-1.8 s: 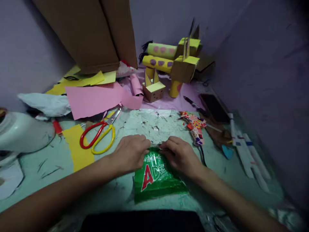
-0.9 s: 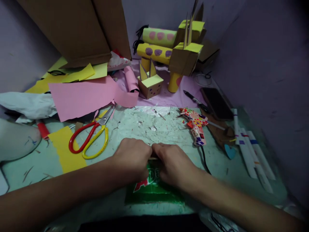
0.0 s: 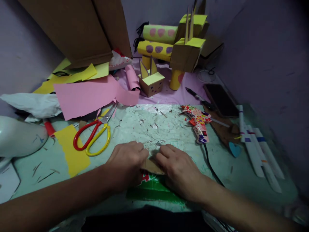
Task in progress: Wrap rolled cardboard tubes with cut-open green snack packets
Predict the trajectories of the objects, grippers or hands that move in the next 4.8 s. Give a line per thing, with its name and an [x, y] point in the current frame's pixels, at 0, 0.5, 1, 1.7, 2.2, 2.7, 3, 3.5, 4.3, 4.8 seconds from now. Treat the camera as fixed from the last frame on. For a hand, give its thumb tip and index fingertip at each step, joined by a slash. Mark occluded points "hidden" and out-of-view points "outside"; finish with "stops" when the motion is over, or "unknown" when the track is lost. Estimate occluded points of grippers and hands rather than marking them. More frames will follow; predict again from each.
green printed cardboard piece: [154, 182] [156, 182] [156, 181] [154, 178] [153, 169] [153, 163] [152, 161] [150, 158] [152, 169] [148, 164]
left hand: [136, 167]/[139, 166] [133, 167]/[137, 167] [134, 165]/[137, 167] [136, 203]/[141, 194] [136, 176]/[134, 185] [136, 168]/[130, 180] [137, 166]/[129, 178] [138, 171]/[137, 162] [142, 143]/[133, 151] [129, 140]/[121, 151]
right hand: [166, 165]/[159, 168] [175, 174]/[166, 171] [172, 167]/[160, 164] [173, 206]/[171, 198] [170, 172]/[169, 174] [164, 187]/[153, 178] [160, 182]/[152, 170] [154, 175]/[152, 162] [165, 200]/[162, 202] [199, 142]/[188, 136]

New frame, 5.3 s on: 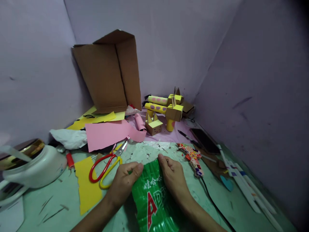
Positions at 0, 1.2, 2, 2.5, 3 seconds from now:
green printed cardboard piece: [154, 198] [151, 159] [166, 161] [172, 160] [178, 155]
red and yellow scissors: [108, 165] [108, 165] [108, 165] [108, 167] [122, 180]
left hand: [146, 163]/[135, 180] [142, 159]/[136, 153] [147, 174]/[144, 172] [98, 178]/[104, 157] [124, 175]/[126, 168]
right hand: [158, 153]/[161, 169] [164, 193]/[161, 164] [177, 158]/[168, 154] [185, 157]/[177, 152] [193, 156]/[184, 149]

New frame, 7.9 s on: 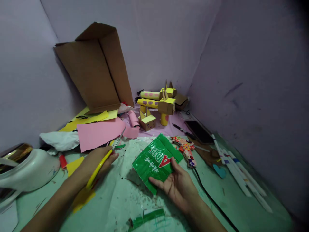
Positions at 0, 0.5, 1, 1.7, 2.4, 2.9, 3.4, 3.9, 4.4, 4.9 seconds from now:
green printed cardboard piece: [157, 162] [152, 166] [146, 174] [147, 172] [146, 172] [149, 170] [151, 170] [165, 155] [154, 175] [153, 179]
red and yellow scissors: [106, 157] [105, 159] [115, 180] [121, 180] [119, 178] [105, 156] [100, 162] stops
long green cardboard offcut strip: [147, 218] [147, 218] [147, 218] [147, 218] [147, 218] [147, 218] [147, 218] [152, 218] [94, 144] [94, 144]
left hand: [118, 152]/[113, 159] [114, 158]/[109, 156] [127, 176]/[131, 175] [130, 177]/[131, 175] [132, 169]/[131, 174] [107, 156]/[104, 151] [149, 184]/[147, 190] [141, 217]/[143, 221] [140, 203]/[154, 188] [142, 209]/[155, 202]
right hand: [168, 157]/[159, 153] [164, 159]/[152, 159] [160, 162]/[143, 165] [159, 164]/[142, 167] [157, 164]/[143, 166] [159, 164]/[151, 162] [159, 162]/[155, 164] [176, 152]/[172, 157] [158, 163]/[156, 166] [158, 224]/[154, 206]

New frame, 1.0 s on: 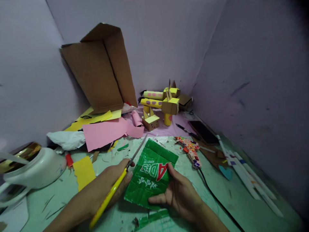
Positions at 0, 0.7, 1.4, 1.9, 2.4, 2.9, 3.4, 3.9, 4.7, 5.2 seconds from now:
green printed cardboard piece: [151, 174] [152, 172] [151, 172] [154, 170] [156, 169] [170, 155] [159, 175] [158, 179] [159, 172] [160, 188]
red and yellow scissors: [121, 179] [127, 179] [125, 177] [109, 156] [105, 161] stops
long green cardboard offcut strip: [151, 218] [151, 218] [151, 218] [151, 218] [151, 218] [157, 218] [99, 143] stops
left hand: [133, 175]/[136, 174] [136, 176]/[137, 174] [138, 169]/[136, 174] [112, 155]/[108, 150] [155, 184]/[152, 189] [146, 216]/[149, 220] [145, 202]/[159, 187] [148, 208]/[160, 202] [155, 189]/[154, 197] [142, 208]/[152, 211]
right hand: [165, 162]/[148, 165] [164, 163]/[148, 167] [163, 164]/[148, 165] [164, 164]/[156, 162] [165, 162]/[160, 163] [182, 152]/[177, 157] [163, 163]/[161, 166] [164, 224]/[160, 206] [166, 189]/[165, 198] [177, 220]/[172, 216]

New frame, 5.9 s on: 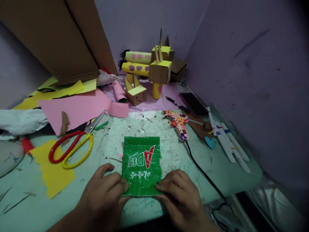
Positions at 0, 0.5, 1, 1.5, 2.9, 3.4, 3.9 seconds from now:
green printed cardboard piece: [141, 166] [141, 166] [141, 160] [140, 160] [144, 160] [144, 160] [147, 164]
left hand: [124, 188]/[130, 191] [125, 191]/[129, 196] [128, 171]/[119, 185] [125, 179]/[124, 189] [132, 188]/[141, 178] [134, 187]/[140, 191] [139, 183]/[139, 194]
right hand: [159, 192]/[157, 188] [160, 193]/[156, 191] [158, 176]/[156, 176] [157, 171]/[155, 173] [159, 188]/[155, 175] [156, 184]/[147, 182] [153, 182]/[148, 181]

